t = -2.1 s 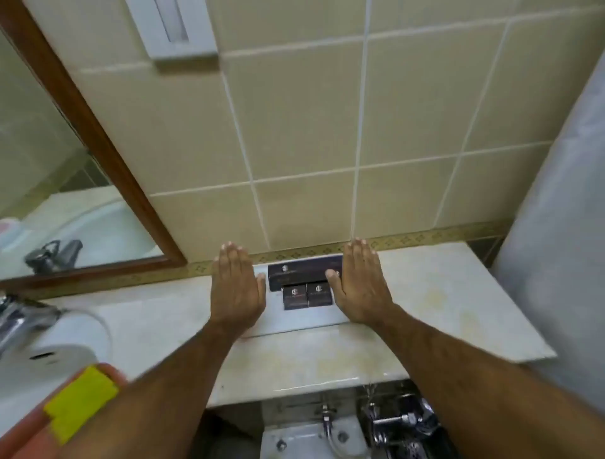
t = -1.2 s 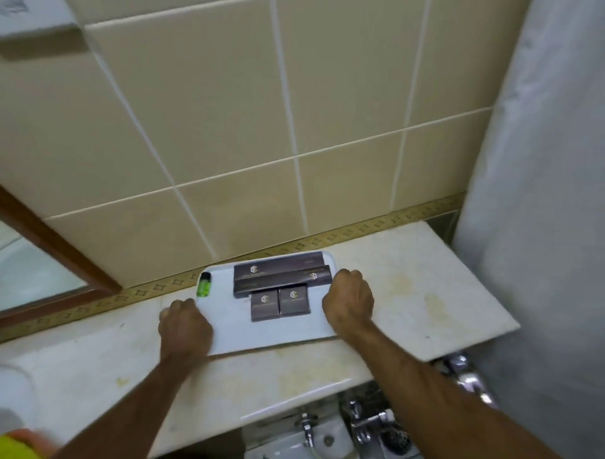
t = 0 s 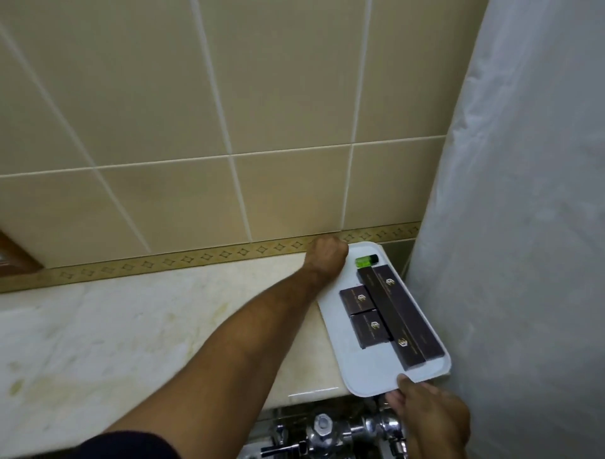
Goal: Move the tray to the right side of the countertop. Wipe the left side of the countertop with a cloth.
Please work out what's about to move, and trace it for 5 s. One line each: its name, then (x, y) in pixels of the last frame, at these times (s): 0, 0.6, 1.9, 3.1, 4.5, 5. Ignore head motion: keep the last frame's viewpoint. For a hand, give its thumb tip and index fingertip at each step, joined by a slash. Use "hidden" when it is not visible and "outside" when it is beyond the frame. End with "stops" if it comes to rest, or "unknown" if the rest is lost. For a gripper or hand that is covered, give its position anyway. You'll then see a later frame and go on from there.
white tray with toiletries: (382, 320) (378, 307) stops
yellow cleaning cloth: outside outside outside (269, 307) outside outside
left hand: (332, 248)/(333, 248) outside outside (52, 363)/(49, 331) outside outside
right hand: (392, 379)/(398, 385) (170, 408)/(147, 447) outside/(0, 422) (249, 285)/(262, 266) outside (136, 433)/(153, 428)

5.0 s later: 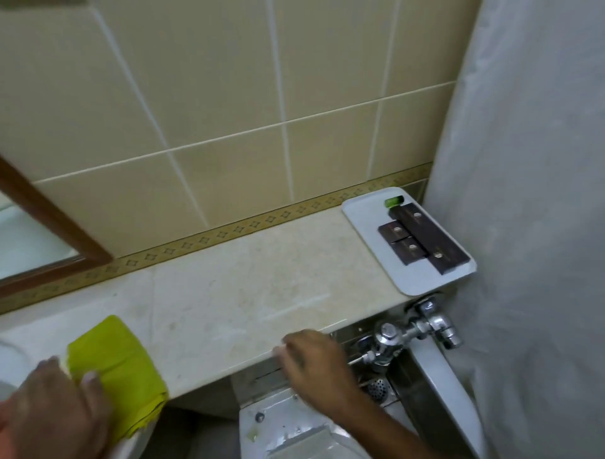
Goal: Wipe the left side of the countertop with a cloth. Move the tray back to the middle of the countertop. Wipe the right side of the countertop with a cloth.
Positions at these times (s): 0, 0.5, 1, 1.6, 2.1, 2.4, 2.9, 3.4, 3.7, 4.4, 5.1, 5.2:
white tray with toiletries: (408, 240) (403, 245) (398, 250) (277, 262) (256, 265) (257, 263) (247, 268) stops
yellow cleaning cloth: (119, 377) (119, 377) (119, 377) (119, 377) (119, 377) (134, 375) (129, 368) (336, 291) (347, 283) (385, 231) (385, 300) (366, 310)
left hand: (127, 381)/(93, 381) (344, 219)/(335, 230) (340, 221)/(340, 223) (213, 297)/(212, 313) (193, 307)/(189, 320) (106, 331)/(103, 323) (118, 347)/(113, 343) (334, 255)/(327, 241) (320, 247)/(301, 225) (311, 260)/(290, 237) (286, 261)/(259, 239) (240, 284)/(208, 262)
right hand: (276, 348)/(280, 348) (406, 293)/(405, 303) (422, 303)/(424, 306) (351, 277)/(353, 283) (320, 267)/(325, 270) (317, 265)/(324, 272) (186, 388)/(207, 338) (349, 295)/(356, 280) (363, 280)/(361, 264) (370, 220)/(366, 204) (366, 286)/(370, 261) (347, 296)/(351, 270)

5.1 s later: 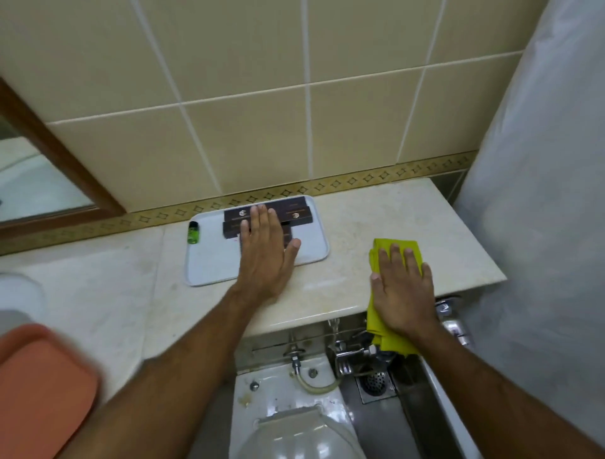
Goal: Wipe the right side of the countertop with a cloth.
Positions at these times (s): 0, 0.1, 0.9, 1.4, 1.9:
yellow cleaning cloth: (394, 295) (372, 302) (130, 325) (114, 319) outside
left hand: (293, 238)/(268, 211) (240, 255)/(212, 228) (62, 371)/(48, 354) (69, 368)/(47, 349) outside
right hand: (376, 277)/(384, 251) (353, 284)/(362, 258) (94, 317)/(93, 294) (132, 319)/(160, 311) outside

